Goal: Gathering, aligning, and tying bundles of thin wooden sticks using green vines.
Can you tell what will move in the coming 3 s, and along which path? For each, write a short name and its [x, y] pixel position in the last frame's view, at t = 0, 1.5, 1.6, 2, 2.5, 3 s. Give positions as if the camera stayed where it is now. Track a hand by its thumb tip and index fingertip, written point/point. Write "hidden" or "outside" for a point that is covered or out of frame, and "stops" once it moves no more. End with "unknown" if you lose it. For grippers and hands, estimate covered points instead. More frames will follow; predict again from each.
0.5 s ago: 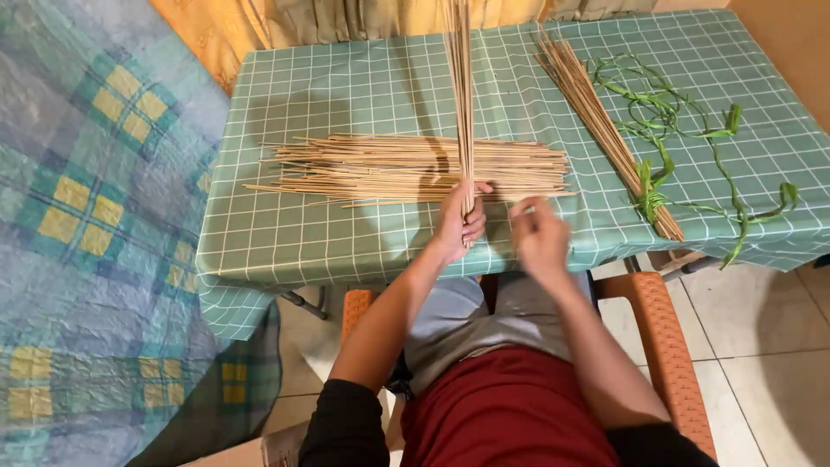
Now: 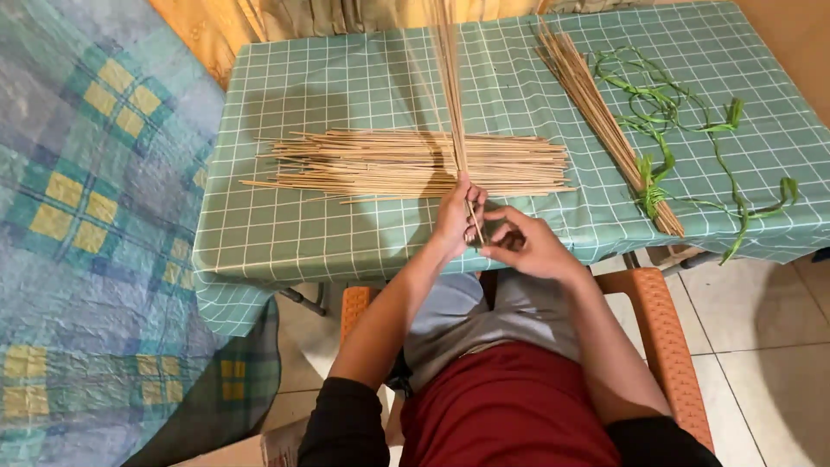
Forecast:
untied bunch of thin wooden sticks: [455, 114] [452, 96] stops
right hand: [485, 256]/[483, 219] [484, 218]/[487, 191] [494, 202]/[491, 180] [514, 164]/[508, 159] [539, 186]/[534, 184] [536, 204]/[528, 185]

